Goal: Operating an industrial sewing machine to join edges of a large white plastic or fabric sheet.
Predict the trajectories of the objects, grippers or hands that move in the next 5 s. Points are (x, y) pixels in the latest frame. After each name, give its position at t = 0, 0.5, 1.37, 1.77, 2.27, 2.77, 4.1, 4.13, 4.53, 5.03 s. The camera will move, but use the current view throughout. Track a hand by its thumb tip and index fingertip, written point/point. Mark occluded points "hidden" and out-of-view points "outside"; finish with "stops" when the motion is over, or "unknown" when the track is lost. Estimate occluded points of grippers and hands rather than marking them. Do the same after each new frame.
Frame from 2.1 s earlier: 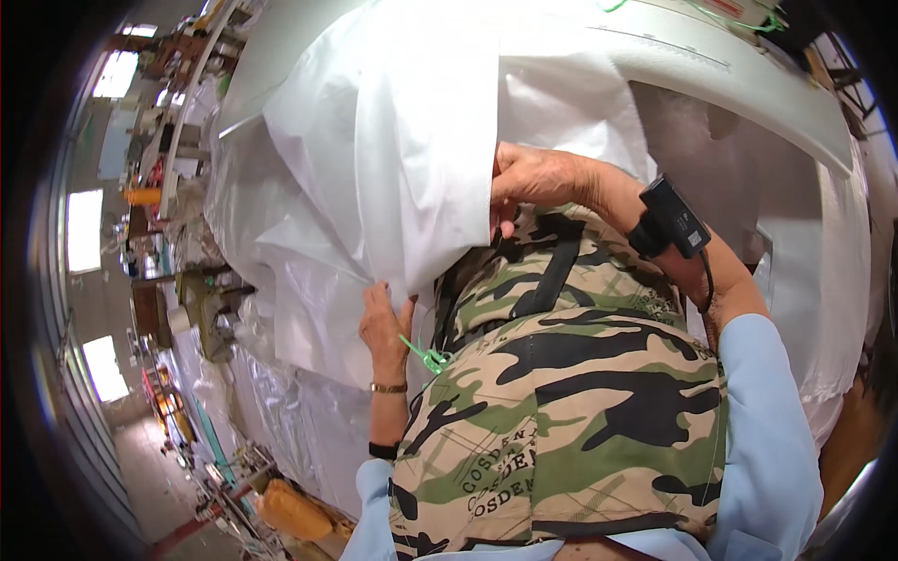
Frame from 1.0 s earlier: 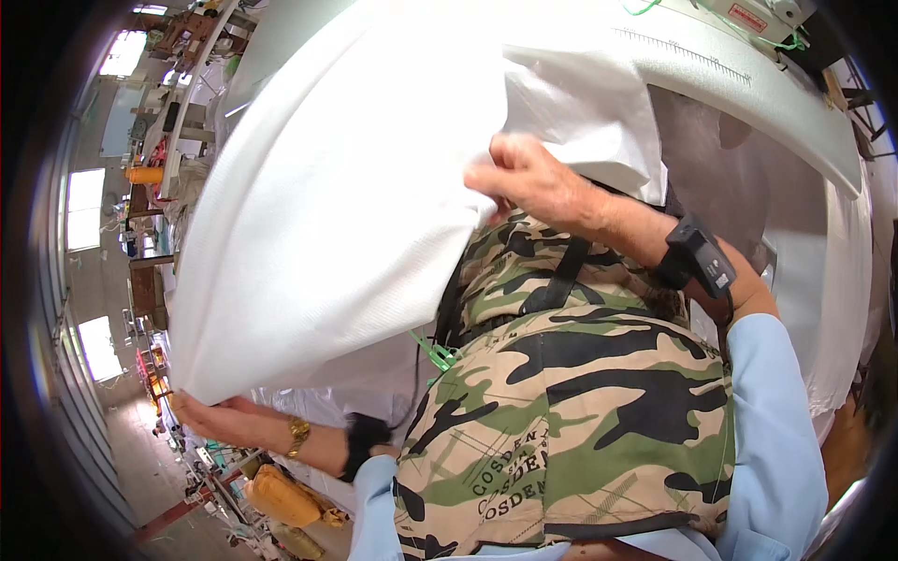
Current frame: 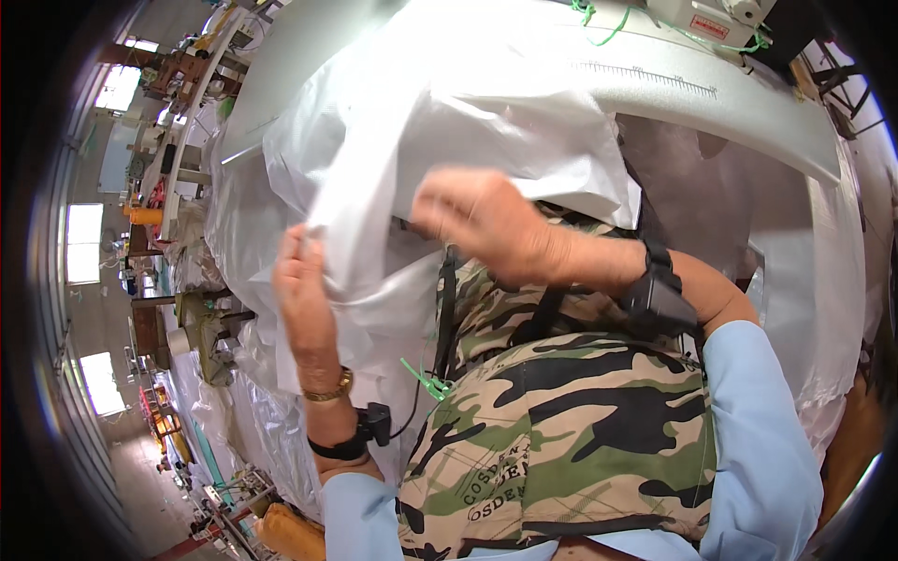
large white woven plastic sheet: (386, 161) (351, 157) (343, 169) (381, 157) (411, 150) (414, 139) (378, 172) (374, 167) (293, 109) (347, 193)
left hand: (315, 236)/(330, 228) (211, 124)/(220, 161) (237, 148)/(245, 163) (396, 239)/(393, 245) (466, 265)/(471, 268) (451, 235)/(458, 244) (381, 225)/(385, 232) (360, 222)/(366, 226) (289, 164)/(290, 165) (414, 261)/(412, 251)
right hand: (425, 217)/(421, 194) (417, 57)/(411, 71) (383, 149)/(380, 154) (487, 256)/(497, 276) (478, 298)/(483, 282) (501, 300)/(496, 287) (450, 275)/(446, 253) (450, 224)/(444, 201) (247, 215)/(243, 180) (474, 244)/(471, 233)

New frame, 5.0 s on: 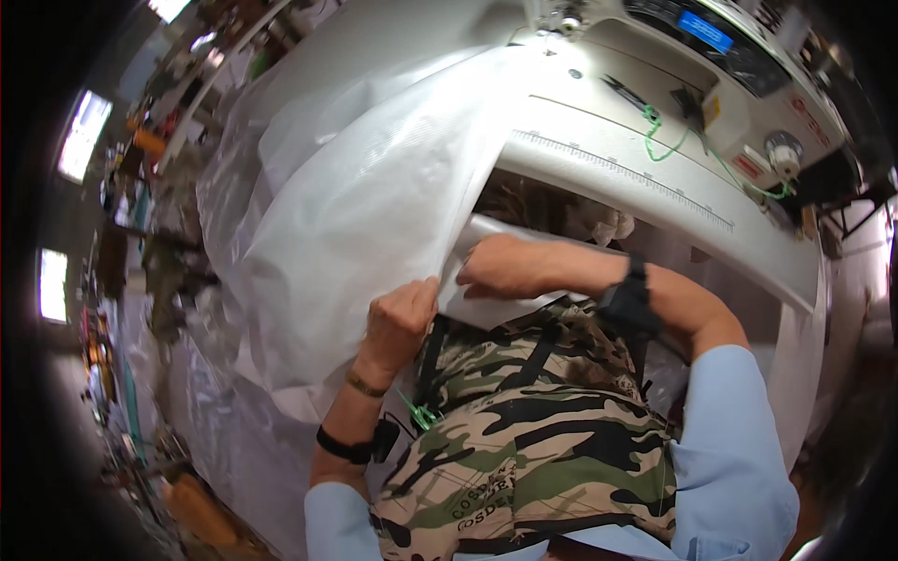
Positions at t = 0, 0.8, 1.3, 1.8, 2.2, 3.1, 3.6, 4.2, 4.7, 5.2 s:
large white woven plastic sheet: (379, 210) (389, 241) (399, 212) (426, 194) (449, 165) (438, 130) (448, 167) (438, 200) (427, 199) (404, 208)
left hand: (428, 299)/(430, 289) (452, 283)/(447, 260) (418, 271)/(419, 253) (462, 293)/(469, 275) (491, 285)/(490, 285) (534, 96)/(526, 98) (466, 283)/(437, 245) (304, 359)/(326, 341) (251, 331)/(275, 312) (264, 336)/(283, 318)
right hand: (483, 297)/(481, 285) (470, 252)/(467, 235) (480, 187)/(493, 170) (503, 139)/(506, 112) (521, 112)/(532, 100) (539, 92)/(535, 84) (558, 78)/(557, 60) (492, 246)/(492, 248) (581, 275)/(582, 274) (430, 318)/(400, 295)

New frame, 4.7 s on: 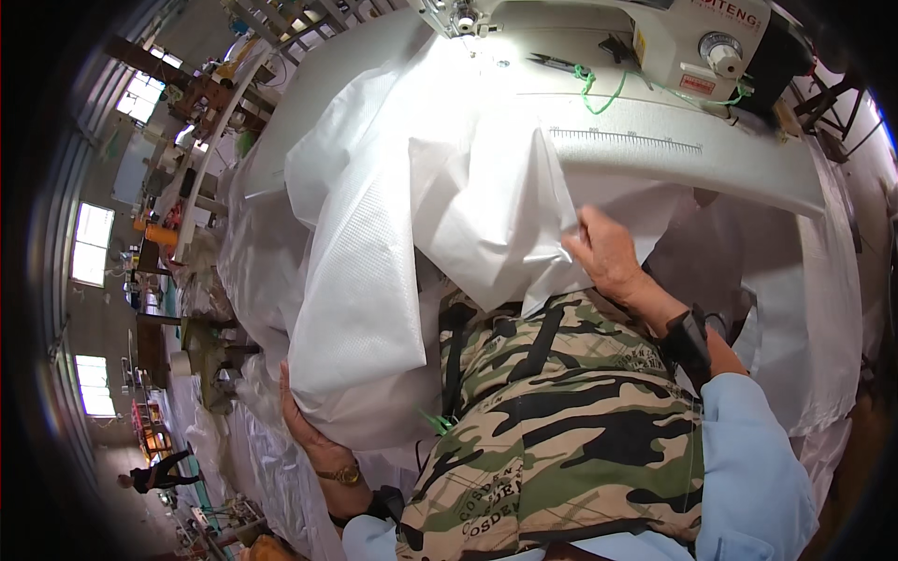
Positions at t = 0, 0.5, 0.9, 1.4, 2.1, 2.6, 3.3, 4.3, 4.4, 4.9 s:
large white woven plastic sheet: (400, 217) (381, 231) (376, 249) (377, 252) (381, 244) (389, 238) (399, 239) (397, 213) (395, 215) (375, 206)
left hand: (279, 367)/(299, 348) (290, 367)/(304, 350) (310, 359)/(325, 351) (326, 347)/(342, 352) (330, 349)/(346, 355) (327, 340)/(341, 345) (331, 320)/(333, 329) (402, 330)/(406, 327) (354, 299)/(364, 295) (253, 200)/(267, 200)
right hand: (567, 247)/(571, 246) (424, 319)/(395, 306) (429, 290)/(403, 289) (447, 290)/(420, 291) (462, 259)/(434, 263) (468, 303)/(452, 297) (478, 370)/(464, 361) (438, 374)/(450, 358) (436, 262)/(446, 252) (477, 99)/(475, 101)

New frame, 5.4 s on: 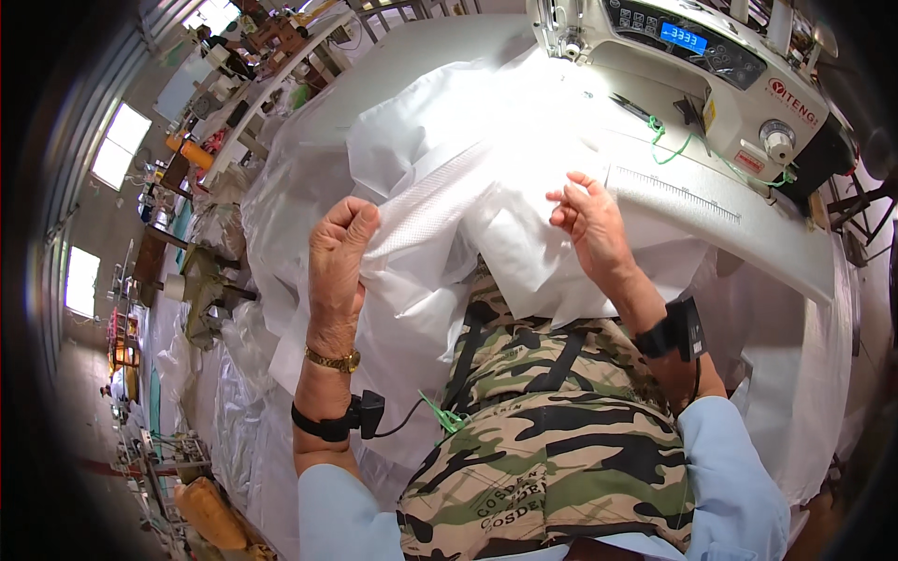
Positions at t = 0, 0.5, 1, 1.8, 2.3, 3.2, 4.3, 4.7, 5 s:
large white woven plastic sheet: (449, 196) (430, 207) (449, 228) (464, 238) (480, 230) (478, 204) (475, 251) (466, 228) (457, 167)
left hand: (368, 206)/(376, 220) (325, 96)/(337, 113) (428, 268)/(426, 279) (480, 319)/(484, 319) (470, 295)/(467, 309) (485, 276)/(488, 283) (513, 320)/(518, 320) (431, 278)/(430, 287) (409, 212)/(411, 205)
right hand: (570, 184)/(568, 174) (453, 254)/(460, 245) (511, 390)/(503, 400) (480, 402)/(492, 388) (552, 302)/(567, 294) (566, 308)/(580, 312) (520, 362)/(521, 355) (520, 296)/(522, 233) (374, 294)/(366, 270)

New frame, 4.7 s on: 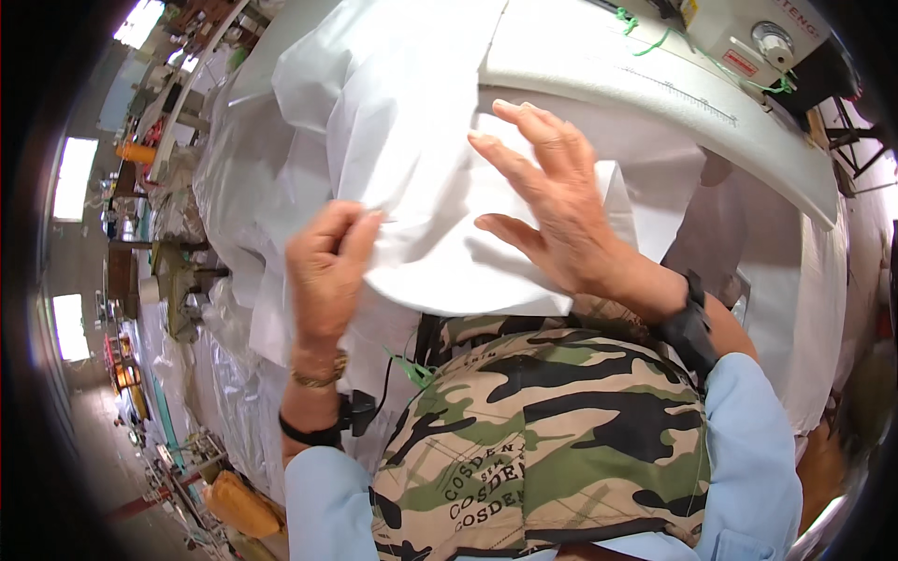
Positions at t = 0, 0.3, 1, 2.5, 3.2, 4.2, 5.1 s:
large white woven plastic sheet: (407, 147) (389, 79) (360, 139) (346, 188) (379, 132) (393, 92) (384, 47)
left hand: (373, 215)/(375, 225) (312, 138)/(312, 129) (423, 265)/(429, 241) (435, 218)/(429, 214) (431, 238)/(429, 213) (462, 223)/(462, 221) (493, 33)/(481, 38)
right hand: (485, 220)/(476, 142) (321, 245)/(311, 219) (404, 220)/(389, 202) (459, 170)/(461, 152) (485, 103)/(495, 76) (488, 56)/(498, 23) (504, 27)/(502, 7)

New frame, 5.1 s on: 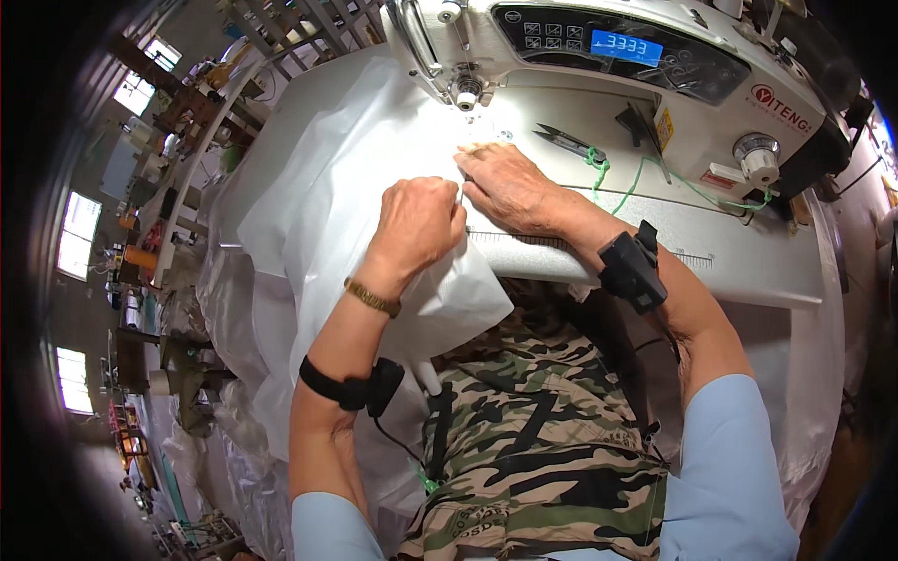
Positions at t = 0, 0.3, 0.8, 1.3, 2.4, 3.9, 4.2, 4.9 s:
large white woven plastic sheet: (351, 231) (361, 259) (372, 286) (376, 292) (358, 386) (336, 373) (333, 368) (354, 352)
left hand: (454, 204)/(443, 210) (472, 204)/(458, 173) (416, 434)/(388, 422) (404, 394)/(405, 392) (247, 520)/(250, 513) (192, 451)/(194, 445) (218, 436)/(226, 438) (234, 393)/(236, 397)
right hand: (465, 190)/(461, 158) (474, 177)/(465, 156) (520, 296)/(496, 278) (557, 300)/(551, 291) (350, 406)/(319, 407) (406, 548)/(392, 538) (376, 337)/(357, 307) (409, 468)/(393, 435)

